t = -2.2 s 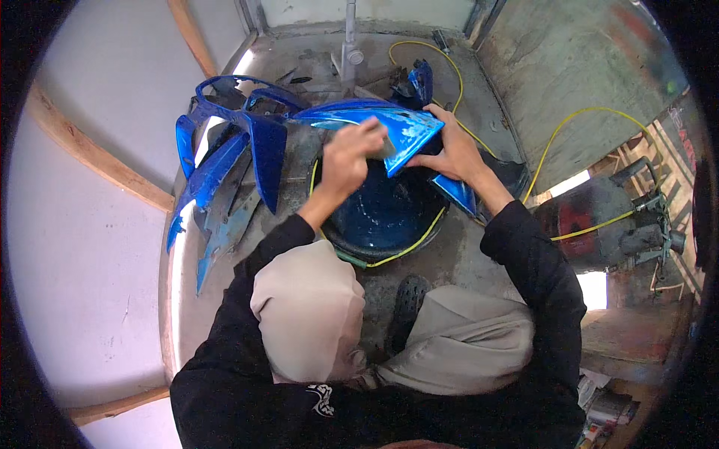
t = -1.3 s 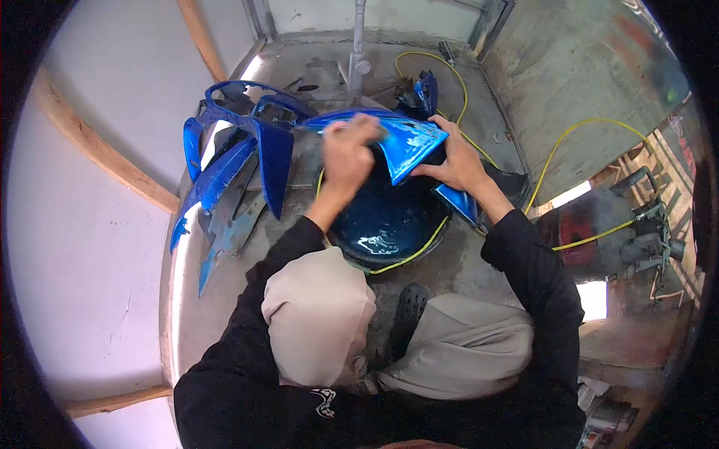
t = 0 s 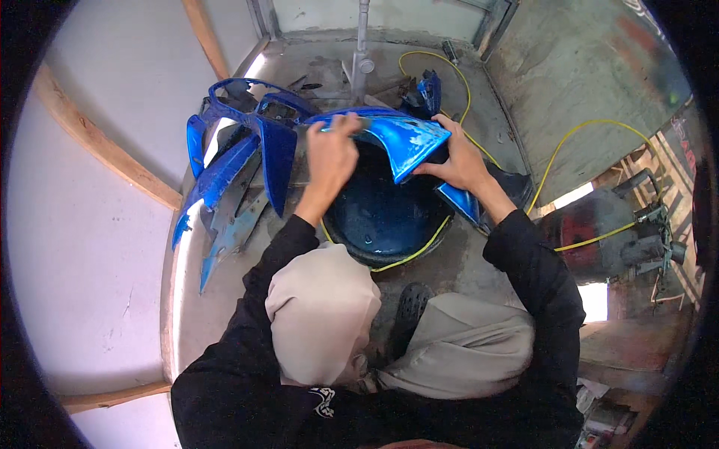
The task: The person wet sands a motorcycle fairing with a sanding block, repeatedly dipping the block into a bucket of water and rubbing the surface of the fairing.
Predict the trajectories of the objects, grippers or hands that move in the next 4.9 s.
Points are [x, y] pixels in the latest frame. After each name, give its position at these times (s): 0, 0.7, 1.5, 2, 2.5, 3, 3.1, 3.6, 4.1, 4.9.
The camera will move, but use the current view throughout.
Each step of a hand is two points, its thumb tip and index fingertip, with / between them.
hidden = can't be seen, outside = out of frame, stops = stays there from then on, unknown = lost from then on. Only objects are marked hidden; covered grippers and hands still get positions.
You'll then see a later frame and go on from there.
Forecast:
olive-grey sanding block: [354, 125] [375, 131] [361, 113] [352, 118] [348, 128] [358, 122] [354, 113] [387, 145] [396, 130] [394, 130]
left hand: [347, 133]/[360, 121] [356, 136]/[375, 130] [363, 118]/[363, 112] [353, 120]/[340, 106] [352, 125]/[355, 113] [342, 136]/[359, 120] [343, 131]/[357, 112] [379, 152]/[392, 138] [387, 139]/[393, 128] [389, 139]/[397, 131]

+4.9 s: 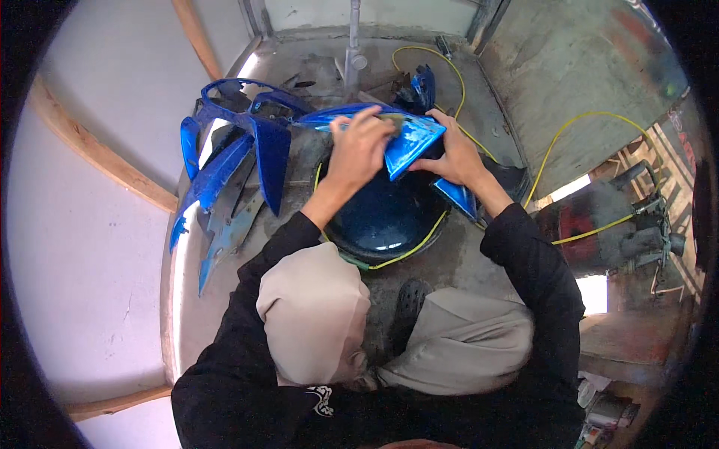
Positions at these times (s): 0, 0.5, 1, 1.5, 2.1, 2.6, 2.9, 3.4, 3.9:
olive-grey sanding block: [388, 126] [384, 122] [324, 114] [366, 123] [401, 142] [361, 121] [407, 148] [397, 133] [396, 129]
left hand: [383, 135]/[391, 127] [381, 133]/[390, 122] [334, 121]/[338, 112] [363, 138]/[372, 128] [380, 147]/[394, 137] [361, 133]/[367, 124] [392, 150]/[399, 141] [390, 147]/[399, 136] [393, 142]/[401, 131]

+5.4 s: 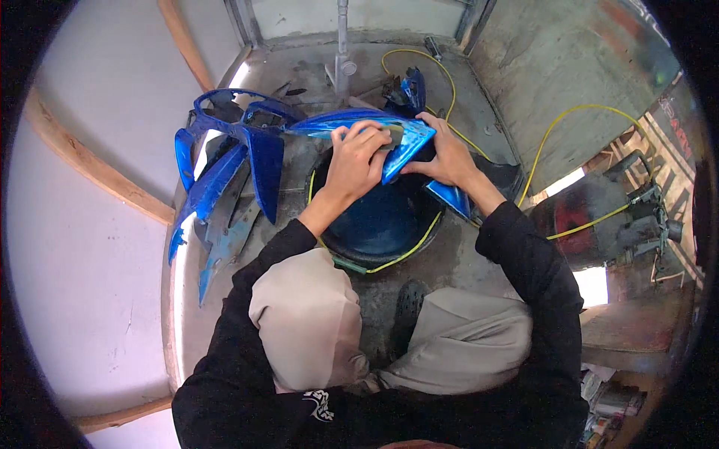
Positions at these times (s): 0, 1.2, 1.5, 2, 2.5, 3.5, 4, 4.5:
olive-grey sanding block: [390, 136] [393, 152] [388, 126] [325, 119] [318, 121] [396, 144] [391, 141] [397, 144]
glossy blue triangular motorcycle fairing: [404, 130] [394, 130] [399, 138] [387, 133] [386, 135] [392, 128] stops
left hand: [382, 152]/[389, 141] [384, 163]/[391, 153] [384, 140]/[390, 131] [331, 124]/[330, 117] [328, 130]/[328, 122] [377, 158]/[387, 149] [378, 155]/[386, 141] [380, 151]/[387, 137]

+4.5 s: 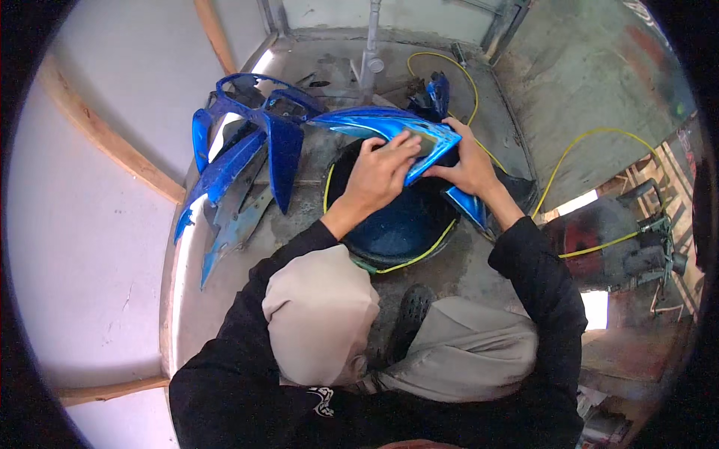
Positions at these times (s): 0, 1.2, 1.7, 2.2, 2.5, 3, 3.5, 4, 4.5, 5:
olive-grey sanding block: [418, 145] [356, 118] [416, 154] [351, 113] [377, 124] [342, 117] [350, 114] [378, 123] [329, 136] [361, 212]
left hand: [400, 150]/[408, 137] [358, 136]/[363, 120] [395, 158]/[403, 145] [359, 130]/[363, 115] [369, 139]/[375, 126] [348, 133]/[351, 117] [351, 128]/[354, 113] [373, 138]/[379, 124] [316, 130]/[316, 131] [354, 211]/[358, 206]

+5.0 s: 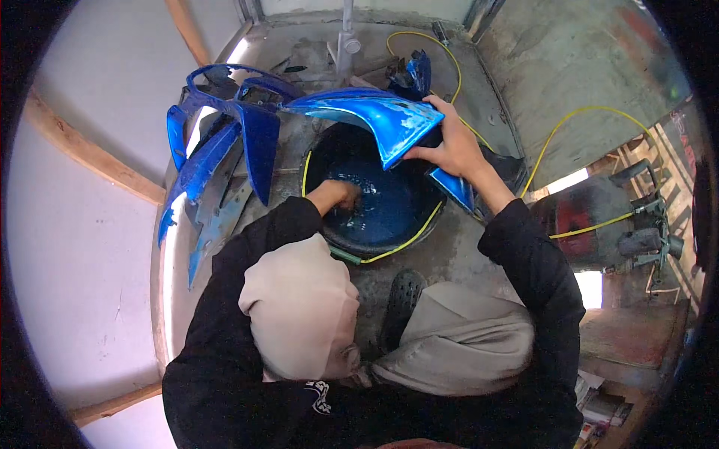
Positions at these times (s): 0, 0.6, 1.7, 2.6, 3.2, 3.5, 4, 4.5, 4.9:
olive-grey sanding block: [354, 199] hidden [361, 198] [365, 165] [369, 126] [410, 111] [369, 85] [327, 138] [352, 168]
glossy blue triangular motorcycle fairing: [392, 119] [414, 126] [400, 120] [392, 116] [402, 119] [395, 130] [400, 119] [400, 120] [406, 122]
left hand: [346, 198]/[350, 193] [357, 186]/[357, 176] [351, 196]/[354, 193] [341, 192]/[347, 195] [363, 123]/[377, 130] [402, 99]/[420, 106] [360, 70]/[380, 72] [321, 127]/[340, 135] [359, 173]/[370, 171]
right hand: [406, 154]/[429, 93] [413, 156]/[436, 96] [412, 155]/[435, 95] [405, 152]/[429, 90] [413, 154]/[437, 96] [413, 156]/[437, 96] [414, 154]/[438, 96] [415, 155]/[439, 97] [419, 157]/[444, 99]

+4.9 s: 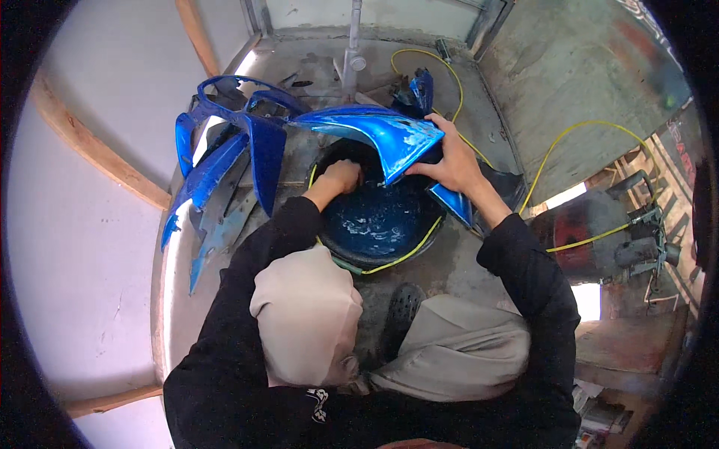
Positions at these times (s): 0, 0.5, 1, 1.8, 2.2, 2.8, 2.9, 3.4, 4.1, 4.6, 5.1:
olive-grey sanding block: [342, 182] [363, 209] [364, 129] [358, 127] [380, 132] [396, 149] [346, 122] [341, 140] [352, 187] [335, 107] hidden
left hand: [349, 186]/[360, 184] [352, 205]/[362, 206] [355, 127]/[371, 131] [351, 121]/[368, 120] [371, 147]/[386, 137] [370, 149]/[383, 145] [329, 132]/[342, 122] [332, 151]/[342, 146] [352, 177]/[354, 178] [337, 108]/[341, 100] [375, 154]/[384, 151]

